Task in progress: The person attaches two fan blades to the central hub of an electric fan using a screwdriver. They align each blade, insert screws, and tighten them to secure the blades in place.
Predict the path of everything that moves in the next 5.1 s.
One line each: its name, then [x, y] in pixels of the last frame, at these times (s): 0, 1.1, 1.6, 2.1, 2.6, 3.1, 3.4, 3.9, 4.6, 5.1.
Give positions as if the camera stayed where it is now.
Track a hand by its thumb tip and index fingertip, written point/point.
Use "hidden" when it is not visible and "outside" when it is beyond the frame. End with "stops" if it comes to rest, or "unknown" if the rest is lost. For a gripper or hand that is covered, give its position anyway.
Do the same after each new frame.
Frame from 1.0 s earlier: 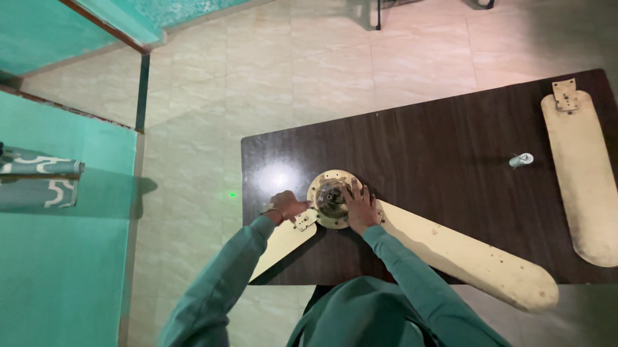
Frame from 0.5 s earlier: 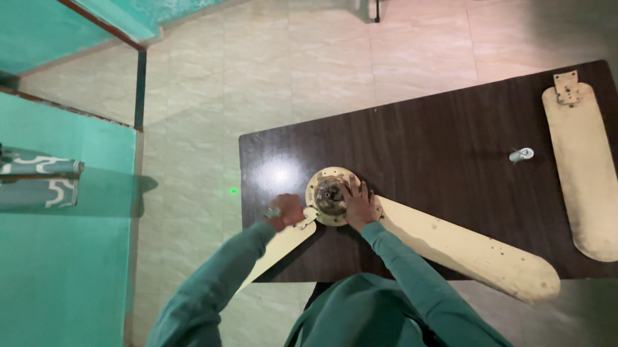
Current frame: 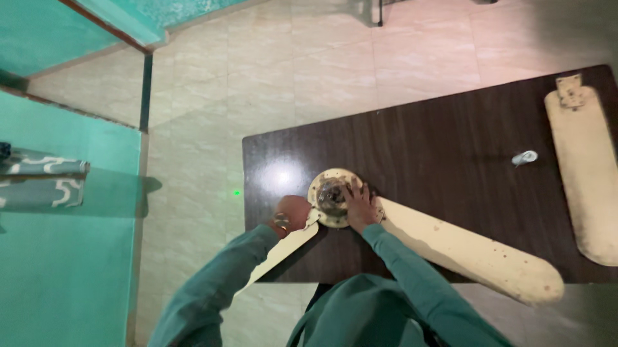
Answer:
left hand: [309, 218]/[302, 215] [309, 203]/[301, 208] [306, 204]/[297, 208] [308, 215]/[301, 215] [304, 212]/[304, 211] [307, 210]/[295, 211] [310, 218]/[306, 214] [309, 216]/[300, 209] [304, 212]/[300, 220] [300, 225]/[299, 226]

